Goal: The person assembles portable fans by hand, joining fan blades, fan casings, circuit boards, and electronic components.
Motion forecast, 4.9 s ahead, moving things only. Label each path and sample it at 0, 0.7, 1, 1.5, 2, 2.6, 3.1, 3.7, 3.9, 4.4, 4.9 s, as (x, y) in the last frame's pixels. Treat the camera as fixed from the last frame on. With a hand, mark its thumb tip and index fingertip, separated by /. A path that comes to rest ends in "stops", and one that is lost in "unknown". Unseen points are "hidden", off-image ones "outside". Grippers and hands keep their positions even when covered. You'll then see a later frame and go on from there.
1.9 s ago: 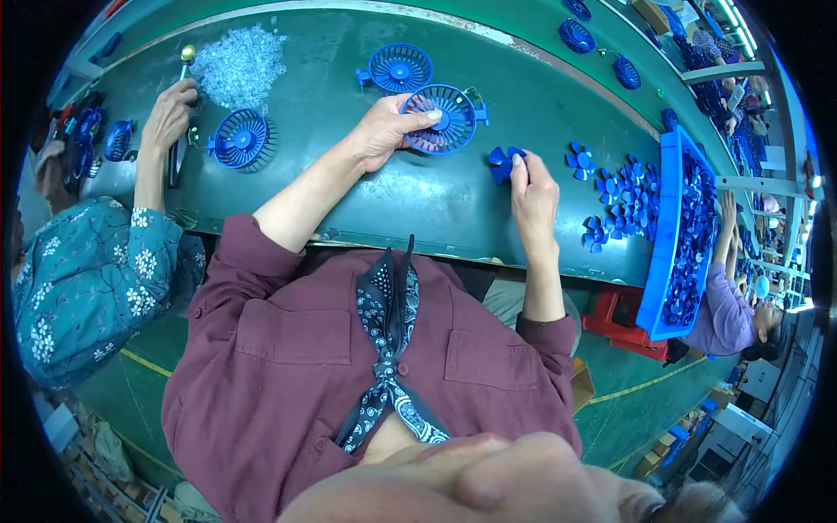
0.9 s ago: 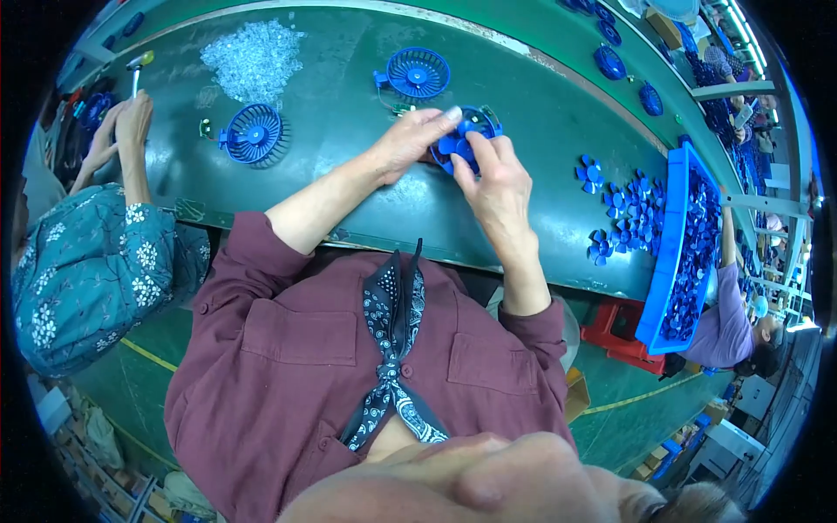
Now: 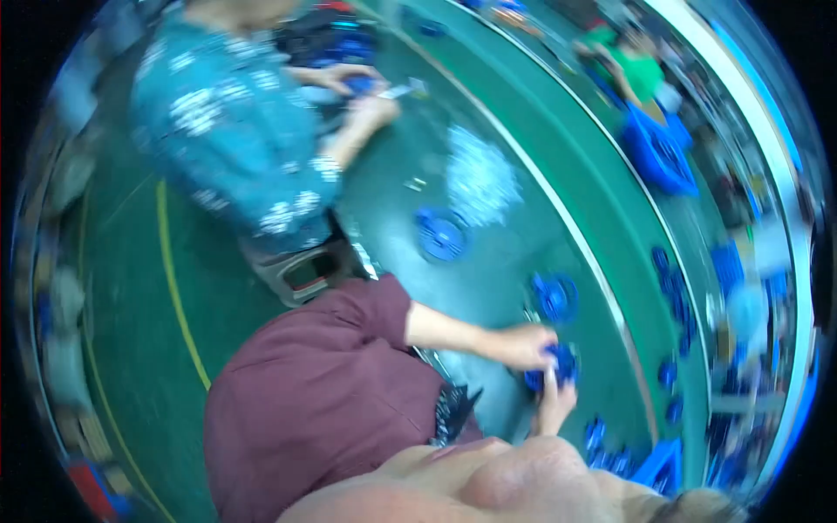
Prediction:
blue fan casing with wired circuit board: (552, 367) (654, 303) stops
blue fan casing with wired circuit board: (555, 297) (527, 317) (534, 326) (551, 333) (551, 347) (637, 314) stops
blue fan blade: (594, 433) (597, 419) (582, 401) (548, 334) (549, 349) (635, 287) hidden hidden hidden hidden hidden
blue fan casing with wired circuit board: (443, 237) (443, 237) (443, 237) (443, 237) (443, 237) (443, 237) (449, 289) (501, 319) (504, 317) (507, 326) (536, 331)
left hand: (553, 365)/(557, 348) (542, 298)/(543, 280) (540, 308)/(539, 302) (564, 309)/(555, 327) (552, 346)/(554, 331) (506, 295)/(509, 277) (457, 318)/(455, 303) (509, 321)/(512, 313) (504, 333)/(508, 314) (502, 354)/(506, 336) (533, 337)/(530, 326)
right hand: (549, 369)/(551, 365) (589, 421)/(604, 420) (579, 404)/(593, 403) (543, 344)/(560, 333) (546, 354)/(556, 343) (617, 310)/(613, 309) (580, 316)/(584, 311) (577, 312)/(580, 308) (576, 315)/(579, 311) (575, 326)/(579, 322) (523, 363)/(538, 359)

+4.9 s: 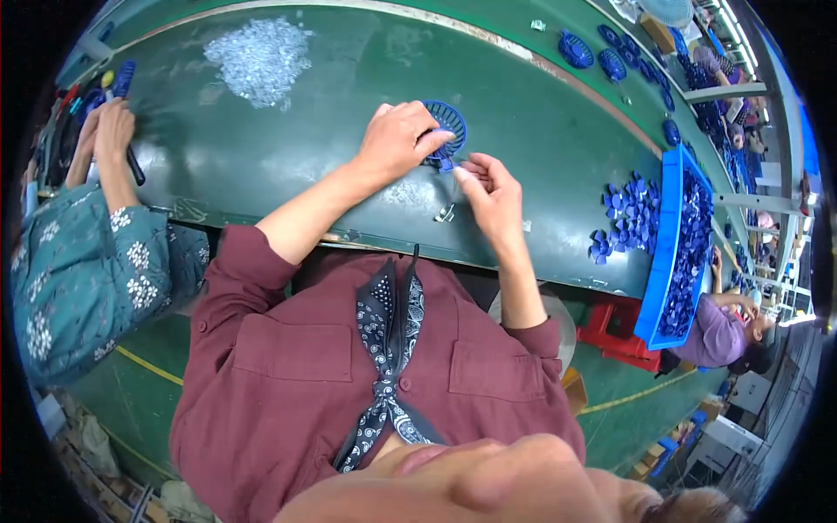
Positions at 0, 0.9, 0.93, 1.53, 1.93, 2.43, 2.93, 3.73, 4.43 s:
blue fan casing with wired circuit board: (438, 131) (435, 136) (435, 136) (431, 136) (424, 164) (424, 221) (414, 258) (419, 263) (411, 226)
left hand: (445, 138)/(433, 130) (442, 147)/(431, 138) (442, 147)/(431, 138) (432, 181)/(450, 152) (433, 197)/(455, 180) (429, 243)/(452, 229) (422, 278)/(437, 263) (424, 283)/(437, 266) (417, 229)/(427, 214)
right hand: (459, 170)/(473, 154) (452, 188)/(454, 188) (451, 191)/(452, 189) (452, 186)/(450, 177) (462, 206)/(464, 194) (443, 259)/(438, 238) (434, 287)/(434, 276) (432, 286)/(432, 269) (437, 239)/(443, 233)

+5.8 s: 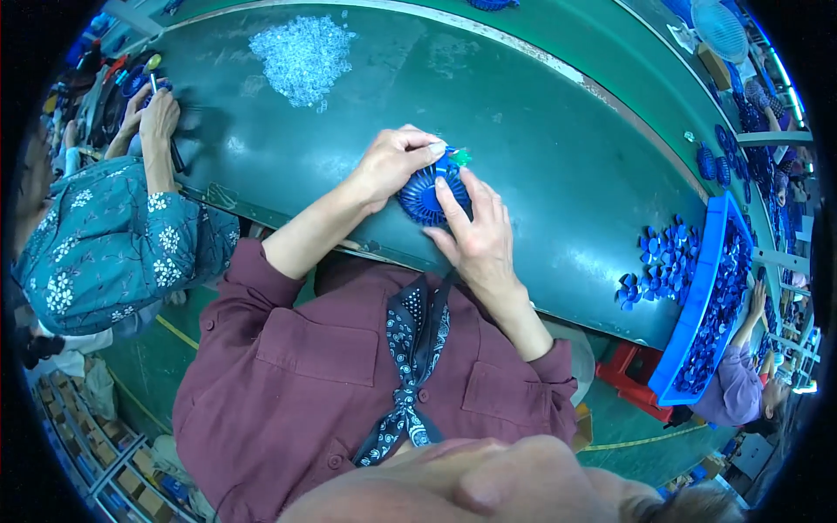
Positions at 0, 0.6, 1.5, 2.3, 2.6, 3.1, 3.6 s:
blue fan casing with wired circuit board: (434, 194) (416, 200) (415, 191) (429, 190) (441, 203) stops
blue fan casing with wired circuit board: hidden hidden outside outside outside (585, 33) (549, 90)
blue fan casing with wired circuit board: hidden hidden hidden outside outside (518, 7) (486, 49)
blue fan blade: hidden hidden hidden (616, 188) (574, 166) stops
left hand: (441, 150)/(447, 151) (402, 166)/(404, 156) (401, 223)/(413, 204) (418, 223)/(429, 201) (459, 91)/(471, 66) (541, 27)/(555, 24) (486, 77)/(502, 72)
right hand: (436, 231)/(442, 186) (428, 237)/(422, 185) (616, 221)/(634, 207) (600, 199)/(606, 184) (572, 176)/(582, 160) stops

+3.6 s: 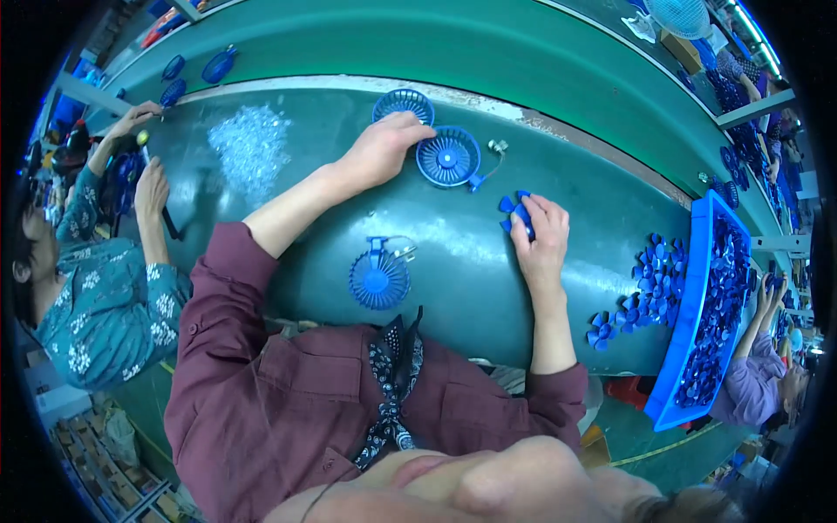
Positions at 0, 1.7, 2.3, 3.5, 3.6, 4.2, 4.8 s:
blue fan casing with wired circuit board: (447, 157) (391, 256) (345, 298) (315, 334) (326, 331) (541, 111) (611, 130)
blue fan casing with wired circuit board: (403, 114) (373, 154) (373, 154) (373, 154) (373, 154) (380, 143) (424, 169)
blue fan blade: (519, 214) (438, 225) (419, 231) (410, 251) (415, 253) (539, 97) hidden
left hand: (413, 140)/(429, 131) (427, 170)/(440, 189) (420, 232)/(427, 216) (406, 245)/(413, 225) (409, 253)/(413, 230) (375, 122)/(370, 100) (408, 153)/(416, 149)
right hand: (518, 220)/(528, 200) (444, 246)/(458, 224) (452, 248)/(465, 225) (429, 256)/(447, 220) (423, 262)/(443, 232) (556, 118)/(563, 127) (560, 196)/(583, 194)

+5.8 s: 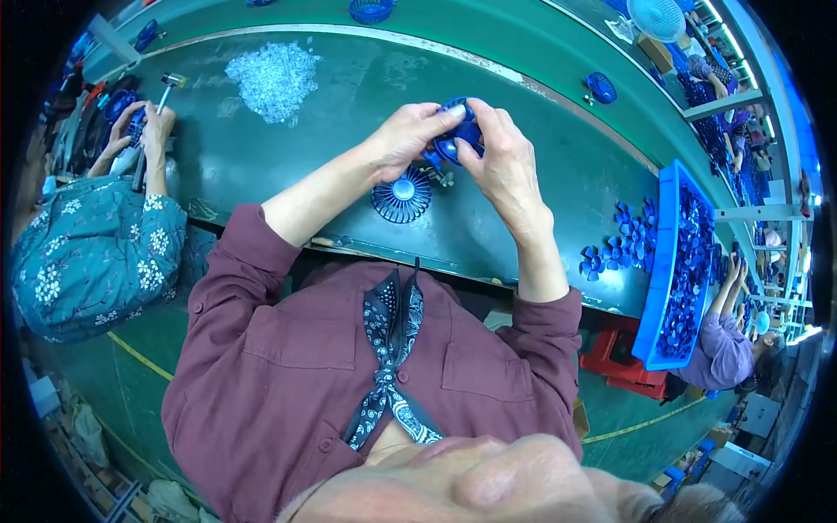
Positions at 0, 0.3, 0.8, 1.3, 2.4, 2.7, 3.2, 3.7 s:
blue fan casing with wired circuit board: (456, 129) (443, 120) (487, 85) (553, 54) stops
blue fan blade: (459, 136) (447, 127) (470, 99) (523, 42) hidden hidden hidden hidden
blue fan casing with wired circuit board: (371, 9) (371, 9) (371, 9) (439, 21) (413, 79) (397, 79) (456, 125) (458, 141)
blue fan blade: hidden hidden hidden (646, 209) (536, 180) (534, 191) (463, 133) (454, 144)
left hand: (459, 110)/(464, 124) (456, 119)/(456, 118) (446, 83)/(439, 68) (400, 43)/(415, 33) (400, 60)/(409, 77) (396, 74)/(400, 75) (448, 95)/(457, 121) (459, 141)/(458, 134)
right hand: (466, 141)/(472, 103) (458, 137)/(465, 100) (478, 97)/(484, 107) (648, 212)/(652, 207) (533, 185)/(544, 177) (536, 202)/(543, 181) (468, 153)/(481, 130) (470, 152)/(497, 117)

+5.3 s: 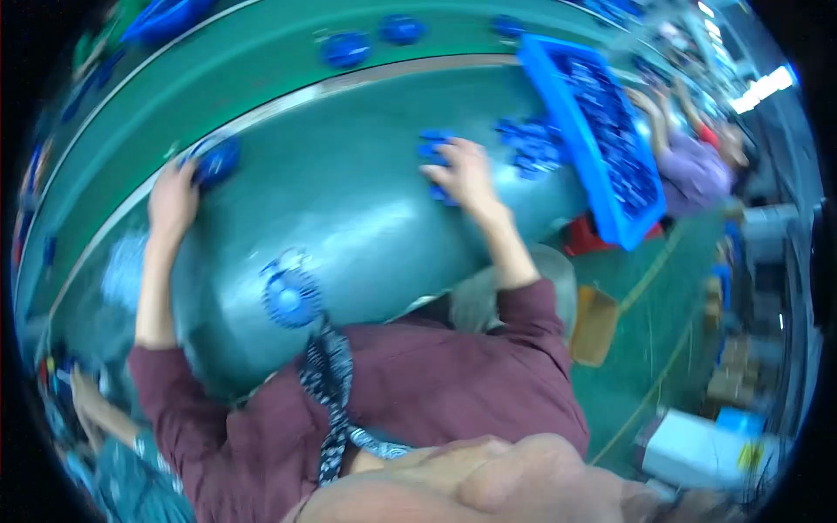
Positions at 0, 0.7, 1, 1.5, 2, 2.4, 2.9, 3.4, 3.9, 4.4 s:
blue fan casing with wired circuit board: (214, 161) (236, 175) (226, 175) (272, 244) (284, 240) (255, 200) (284, 216) (283, 235) (303, 163) (406, 37)
blue fan casing with wired circuit board: (177, 207) (177, 207) (177, 207) (177, 207) (177, 207) (177, 207) (177, 207) (177, 207) (177, 207) (198, 193)
blue fan blade: (435, 148) (409, 167) (392, 183) (387, 193) (307, 215) (377, 191) (329, 222) (290, 226) (302, 163) hidden
blue fan blade: (445, 191) (441, 193) (463, 176) (463, 176) (463, 176) (463, 176) (463, 176) (463, 176) (463, 176) (456, 174)
left hand: (188, 181)/(193, 163) (211, 136)/(209, 129) (199, 152)/(210, 157) (264, 210)/(269, 197) (274, 188)/(298, 194) (265, 181)/(249, 157) (269, 174)/(291, 189) (292, 216)/(290, 207) (249, 187)/(233, 170) (179, 190)/(175, 186)
right hand: (431, 171)/(442, 151) (415, 156)/(414, 168) (396, 184)/(401, 169) (398, 200)/(387, 186) (329, 224)/(323, 195) (382, 204)/(385, 175) (338, 234)/(337, 203) (305, 232)/(296, 194) (314, 160)/(329, 155) (458, 174)/(461, 152)

